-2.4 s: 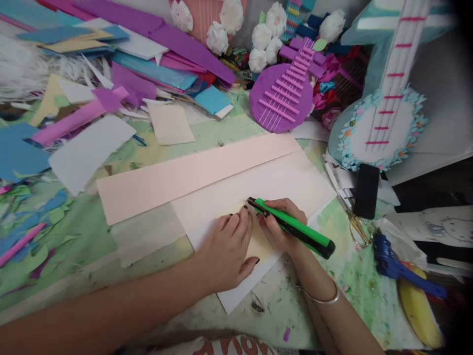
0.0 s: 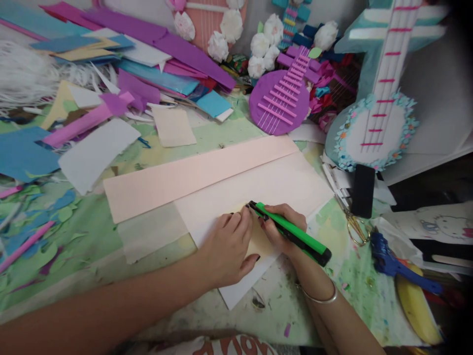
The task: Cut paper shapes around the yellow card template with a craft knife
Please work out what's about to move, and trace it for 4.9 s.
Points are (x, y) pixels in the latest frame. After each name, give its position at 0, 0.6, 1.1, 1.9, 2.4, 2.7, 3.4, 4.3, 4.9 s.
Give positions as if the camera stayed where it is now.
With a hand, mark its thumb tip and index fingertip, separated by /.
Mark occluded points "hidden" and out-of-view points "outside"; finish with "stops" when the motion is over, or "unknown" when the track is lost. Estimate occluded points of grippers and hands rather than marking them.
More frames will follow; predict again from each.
green and black craft knife: (290, 232) (292, 233) (293, 234) (294, 238) (295, 239) (296, 241) (296, 243) (298, 246) (300, 248)
right hand: (268, 218)/(267, 214) (269, 220)/(267, 215) (269, 220)/(268, 217) (269, 222)/(268, 218) (270, 224)/(268, 220) (272, 225)/(269, 221) (272, 226)/(269, 223) (274, 230)/(270, 226) (274, 232)/(271, 228)

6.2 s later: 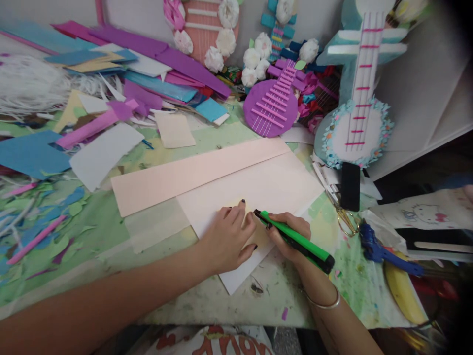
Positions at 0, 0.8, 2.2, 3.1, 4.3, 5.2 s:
green and black craft knife: (294, 239) (293, 246) (301, 250) (306, 256) (313, 261) (321, 268)
left hand: (254, 244)/(251, 218) (254, 243)/(250, 219) (254, 244)/(251, 219) (253, 243)/(257, 223) (253, 244)/(259, 227) (252, 242)/(262, 231)
right hand: (271, 225)/(269, 222) (274, 232)/(273, 229) (278, 238)/(276, 232) (281, 244)/(279, 240) (285, 249)/(284, 245) (289, 256)/(288, 253)

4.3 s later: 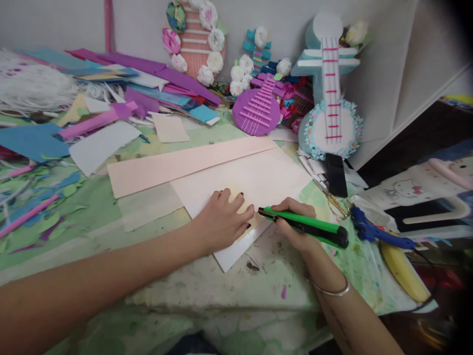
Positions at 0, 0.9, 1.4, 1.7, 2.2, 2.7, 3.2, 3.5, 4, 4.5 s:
green and black craft knife: (303, 225) (310, 228) (311, 228) (309, 224) (298, 222) (298, 222) (300, 225) (304, 227) (309, 230) (315, 232)
right hand: (276, 218)/(275, 216) (279, 221)/(280, 222) (280, 223)/(280, 224) (279, 217)/(278, 214) (274, 213)/(273, 210) (274, 215)/(271, 211) (276, 217)/(273, 215) (277, 219)/(275, 217) (280, 222)/(278, 222) (283, 225)/(282, 224)

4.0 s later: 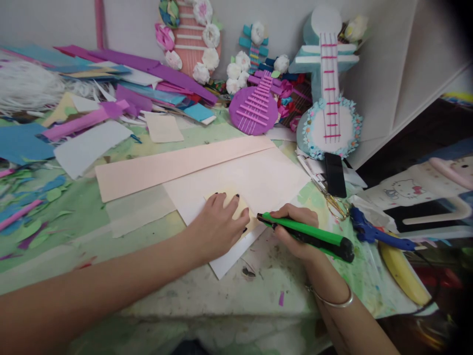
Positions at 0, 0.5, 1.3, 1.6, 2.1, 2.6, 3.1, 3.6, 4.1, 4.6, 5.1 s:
green and black craft knife: (306, 235) (312, 236) (250, 165) (236, 168) (239, 169) (238, 169) (237, 169) (238, 169) (238, 169) (240, 168) (242, 168)
left hand: (242, 227)/(247, 213) (243, 227)/(247, 213) (247, 245)/(246, 210) (240, 237)/(242, 206) (242, 236)/(238, 206) stops
right hand: (277, 226)/(275, 225) (280, 229)/(278, 228) (243, 167)/(238, 167) (226, 168)/(225, 170) (224, 172)/(228, 178) (223, 174)/(226, 179) (221, 174)/(226, 179) (222, 174)/(228, 180) (223, 174)/(227, 179) (225, 173)/(231, 179) (226, 172)/(232, 178)

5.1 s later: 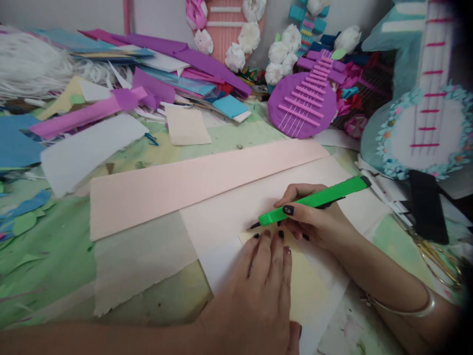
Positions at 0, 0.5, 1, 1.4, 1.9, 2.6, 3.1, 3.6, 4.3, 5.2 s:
green and black craft knife: (311, 201) (313, 200) (320, 196) (322, 195) (324, 194) (317, 198) (309, 199) (308, 200) (312, 197) (320, 192)
right hand: (282, 206)/(287, 213) (284, 203)/(289, 212) (288, 201)/(292, 209) (291, 198)/(295, 207) (294, 195)/(299, 204) (291, 203)/(287, 207) (282, 207)/(280, 209) (278, 207)/(279, 211) (282, 203)/(285, 209) (292, 197)/(291, 203)

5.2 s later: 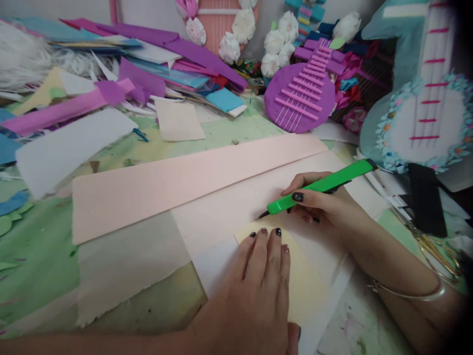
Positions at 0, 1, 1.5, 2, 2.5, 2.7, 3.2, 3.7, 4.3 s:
right hand: (289, 193)/(289, 200) (294, 189)/(298, 197) (293, 191)/(297, 198) (292, 193)/(296, 201) (292, 192)/(295, 199) (291, 191)/(297, 199) (294, 191)/(300, 199) stops

